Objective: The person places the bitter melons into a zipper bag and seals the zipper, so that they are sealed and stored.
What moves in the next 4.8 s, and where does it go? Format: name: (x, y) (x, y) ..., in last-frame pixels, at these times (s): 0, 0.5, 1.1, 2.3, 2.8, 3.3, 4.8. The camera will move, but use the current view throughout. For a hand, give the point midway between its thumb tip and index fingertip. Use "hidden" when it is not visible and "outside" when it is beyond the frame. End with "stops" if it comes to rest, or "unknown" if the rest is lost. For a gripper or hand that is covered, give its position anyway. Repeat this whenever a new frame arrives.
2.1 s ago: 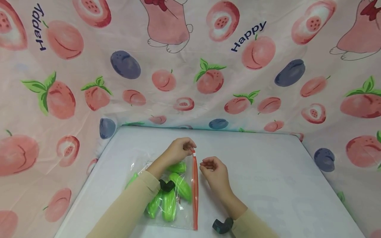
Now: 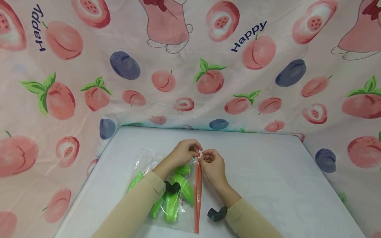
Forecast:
clear zipper bag of green bitter melons: (170, 192) (170, 192) (170, 191) (170, 189) (170, 188) (170, 187) (169, 184)
left hand: (201, 152) (200, 152) (199, 151) (199, 149) (199, 148) (198, 147) (196, 144)
right hand: (201, 156) (201, 158) (200, 160) (200, 165) (200, 167) (200, 169) (199, 176)

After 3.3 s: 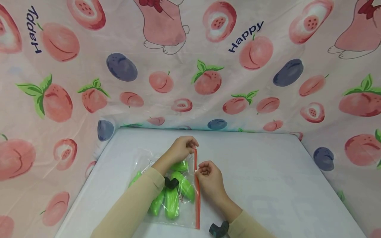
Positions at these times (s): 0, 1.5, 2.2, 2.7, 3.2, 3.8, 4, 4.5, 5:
left hand: (197, 148) (195, 145) (195, 144) (194, 144) (194, 144) (193, 143) stops
right hand: (199, 169) (198, 177) (199, 181) (199, 184) (199, 188) (199, 193) (199, 193) (200, 196) (201, 200)

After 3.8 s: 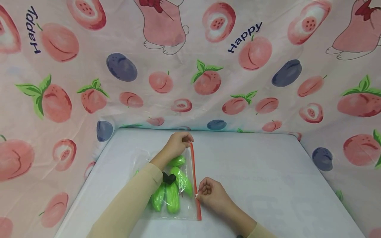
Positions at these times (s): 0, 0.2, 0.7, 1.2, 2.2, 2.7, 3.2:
right hand: (199, 193) (199, 194) (200, 197) (201, 200) (204, 205) (202, 201) unknown

